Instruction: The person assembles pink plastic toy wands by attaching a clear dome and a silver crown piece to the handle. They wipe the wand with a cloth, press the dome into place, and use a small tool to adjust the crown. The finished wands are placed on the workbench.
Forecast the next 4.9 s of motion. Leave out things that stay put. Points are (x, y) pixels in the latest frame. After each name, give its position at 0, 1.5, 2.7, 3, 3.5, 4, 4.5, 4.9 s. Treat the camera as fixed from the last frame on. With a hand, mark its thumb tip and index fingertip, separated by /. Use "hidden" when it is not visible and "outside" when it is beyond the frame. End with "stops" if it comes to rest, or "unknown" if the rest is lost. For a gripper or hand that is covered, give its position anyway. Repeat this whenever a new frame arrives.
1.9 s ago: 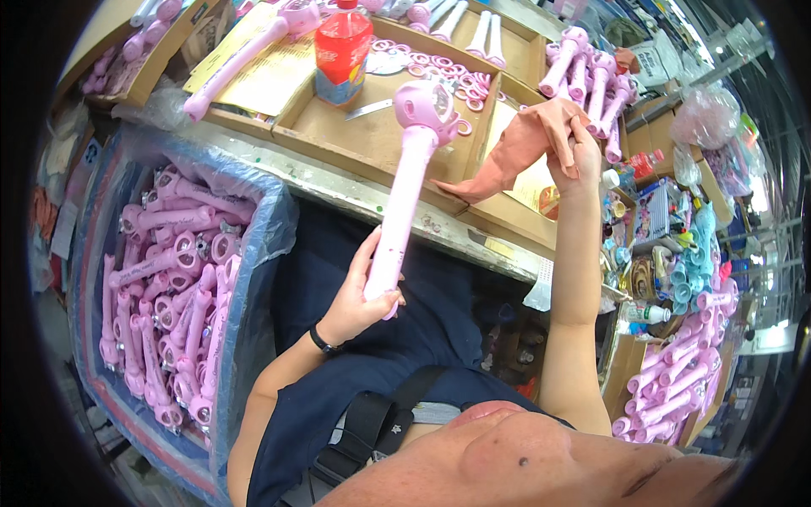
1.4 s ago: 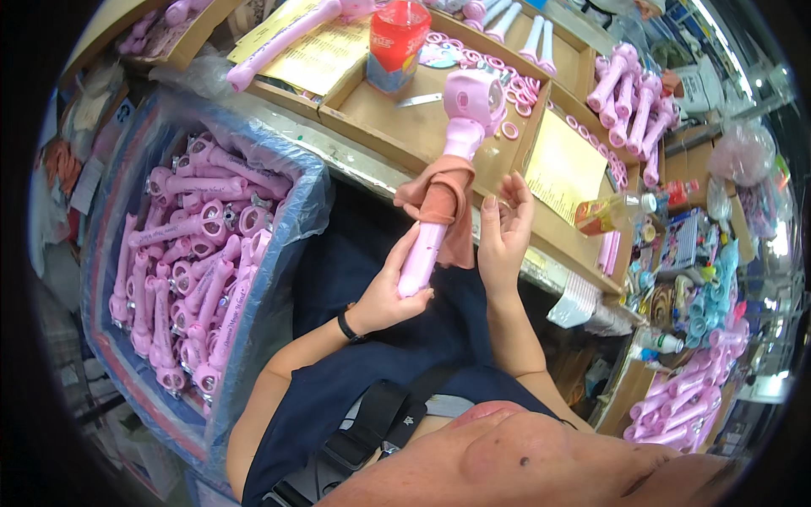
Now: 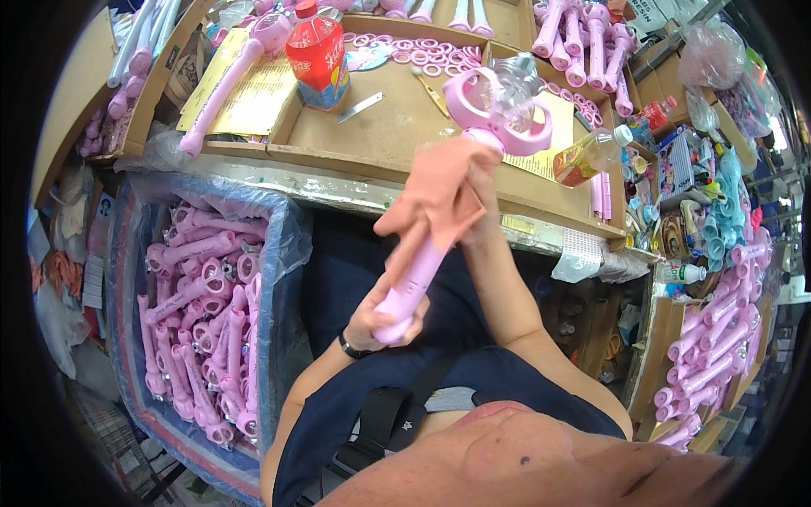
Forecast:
pink toy wand with silver crown: (454, 196) (309, 235) (318, 232) (318, 231) (309, 235) (382, 241) (378, 244) (391, 250)
salmon wiping cloth: (438, 193) (448, 270) (450, 282) (436, 317) (466, 229) (454, 185) (416, 255) (468, 202)
left hand: (397, 326)/(417, 263) (237, 269)/(278, 198) (243, 228)/(294, 184) (235, 206)/(287, 180) (324, 231)/(320, 208) (404, 260)/(372, 213) (379, 238)/(386, 214) (414, 278)/(398, 230)
right hand: (460, 175)/(448, 155) (448, 253)/(440, 244) (418, 278)/(419, 271) (428, 269)/(411, 296) (477, 233)/(485, 188) (396, 197)/(426, 155) (384, 224)/(403, 191) (415, 186)/(436, 157)

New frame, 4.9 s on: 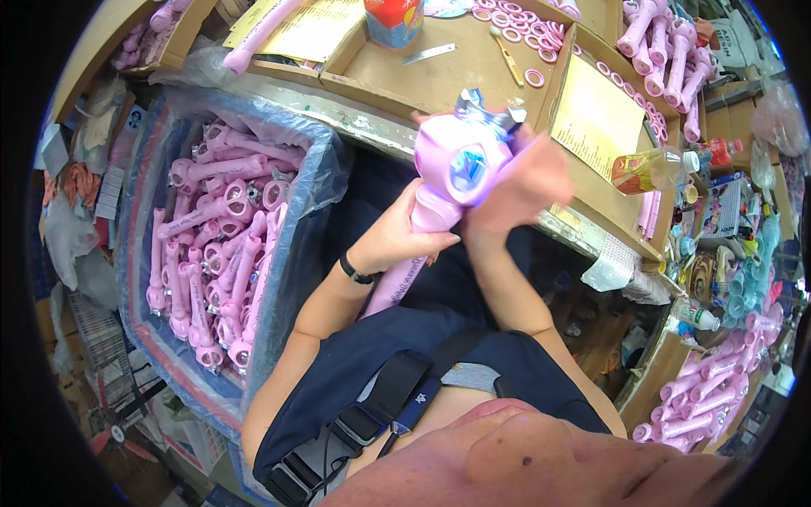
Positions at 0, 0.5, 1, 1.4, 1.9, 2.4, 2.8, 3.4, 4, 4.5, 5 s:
pink toy wand with silver crown: (433, 209) (439, 207) (449, 213) (448, 213) (454, 229) (450, 220) (448, 219) (448, 205) (426, 210) (410, 209) (417, 214)
salmon wiping cloth: (526, 180) (477, 221) (524, 179) (501, 235) (549, 190) (542, 232) (544, 192) (468, 246) (482, 215) (516, 106) (521, 114)
left hand: (451, 245)/(446, 190) (450, 252)/(443, 187) (468, 252)/(449, 191) (424, 189)/(464, 216) (435, 198)/(470, 222) (430, 192)/(473, 221) (462, 226)/(463, 194) (434, 188)/(449, 168) (401, 161)/(459, 205) (401, 146)/(451, 167) (414, 146)/(469, 168)
right hand: (476, 148)/(502, 125) (472, 199)/(512, 141) (513, 168)/(508, 139) (520, 196)/(502, 160) (507, 181)/(506, 152) (480, 202)/(487, 188) (507, 159)/(484, 135) (470, 181)/(512, 151) (456, 198)/(480, 170) (533, 100)/(550, 83) (541, 230)/(549, 213)

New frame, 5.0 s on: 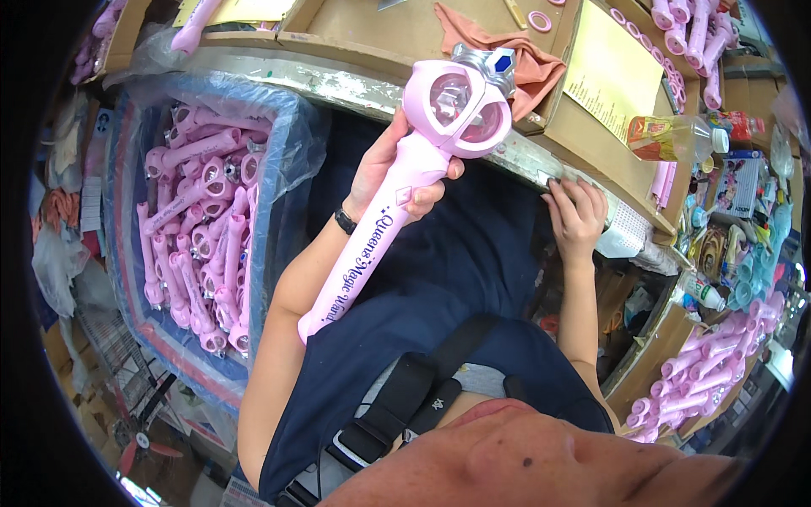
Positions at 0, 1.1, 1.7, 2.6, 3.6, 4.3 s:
pink toy wand with silver crown: (403, 190) (419, 185) stops
small metal blade: (547, 181) (516, 126) (515, 122) (521, 154) (525, 149) (533, 142)
left hand: (394, 108)/(463, 132) (414, 105)/(477, 129) (417, 106)/(477, 131) (421, 109)/(474, 121) (421, 109)/(474, 119) (418, 107)/(474, 126)
right hand: (547, 194)/(557, 177) (510, 147)/(518, 131) (513, 149)/(517, 134) (527, 169)/(529, 159) (533, 163)/(534, 152) (542, 154)/(543, 132)

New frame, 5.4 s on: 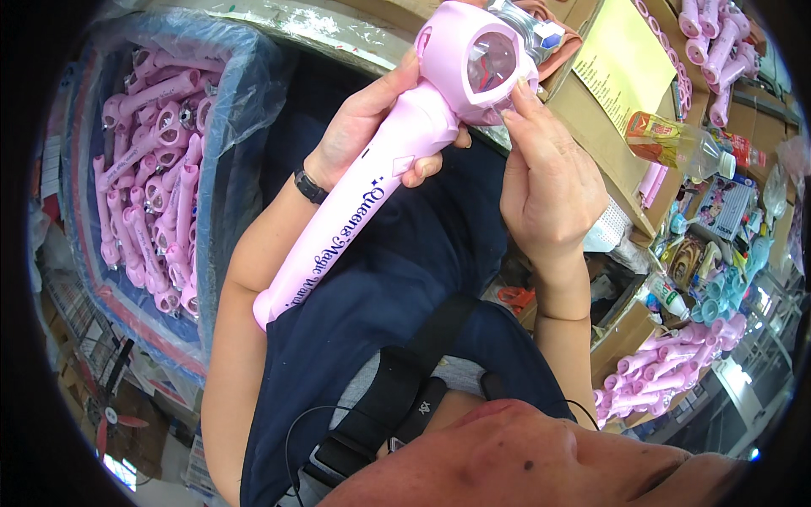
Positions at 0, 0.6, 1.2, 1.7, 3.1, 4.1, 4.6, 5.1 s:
pink toy wand with silver crown: (393, 155) (394, 155) (393, 155) (393, 155) (283, 99) (249, 107) (283, 97) (289, 83)
left hand: (403, 54)/(473, 87) (404, 54)/(472, 89) (403, 53)/(473, 92) (405, 56)/(471, 87) outside (158, 86)/(261, 19) (193, 64)/(293, 19) (199, 52)/(296, 5)
right hand: (520, 127)/(518, 114) (522, 127)/(518, 115) (522, 129)/(519, 114) (522, 126)/(519, 111) (390, 195)/(368, 189) (555, 89)/(555, 95) (549, 70)/(577, 47) (562, 20)/(554, 23)

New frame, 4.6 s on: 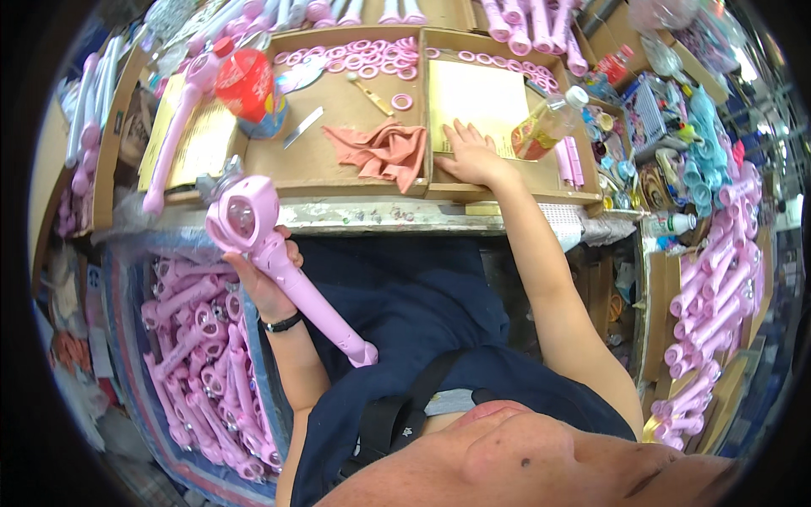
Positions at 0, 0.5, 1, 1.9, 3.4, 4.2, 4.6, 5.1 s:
pink toy wand with silver crown: (281, 266) (281, 257) (296, 244) (291, 221) (272, 233) (274, 234) (285, 228) (312, 226)
salmon wiping cloth: (381, 151) (381, 151) (381, 151) (351, 118) (349, 126) stops
yellow drink bottle with white cap: (546, 125) (546, 125) (546, 125) (546, 125) (567, 130) (547, 122) stops
left hand: (221, 258)/(266, 219) (223, 250)/(263, 210) (241, 229)/(284, 200) (242, 213)/(287, 188) (222, 227)/(269, 195) (224, 222)/(271, 192) (240, 207)/(282, 186) (278, 201)/(298, 182)
right hand: (438, 159)/(447, 127) (425, 117)/(423, 123) (426, 161)/(431, 163) (386, 121)/(378, 114) (558, 137)/(594, 131) (531, 138)/(571, 124) (563, 153)/(564, 133) (463, 226)/(462, 212)

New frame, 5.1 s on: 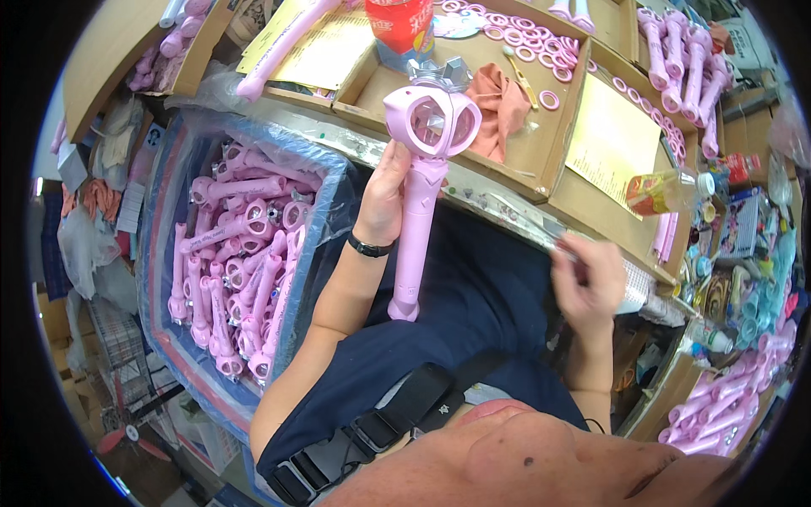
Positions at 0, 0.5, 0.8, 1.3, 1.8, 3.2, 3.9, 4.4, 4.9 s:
pink toy wand with silver crown: (422, 184) (434, 199) (435, 207) (442, 210) (441, 212) (437, 209) (400, 163) (422, 176) (399, 180)
thin metal tool with red grip: (539, 234) (497, 218) (512, 215) (516, 220) (517, 221) (509, 228) (501, 246) (496, 258) (523, 170)
left hand: (399, 144)/(424, 133) (425, 168)/(427, 135) (470, 213)/(418, 135) (473, 224)/(420, 146) (472, 223)/(422, 146) (464, 228)/(406, 153) (381, 172)/(399, 129) (445, 195)/(441, 163) (366, 180)/(437, 148)
right hand: (565, 254)/(573, 243) (514, 230)/(520, 220) (524, 229)/(530, 219) (529, 232)/(530, 228) (531, 232)/(535, 228) (524, 233)/(523, 239) (443, 288)/(469, 266) (450, 274)/(479, 260) (482, 197)/(475, 196)

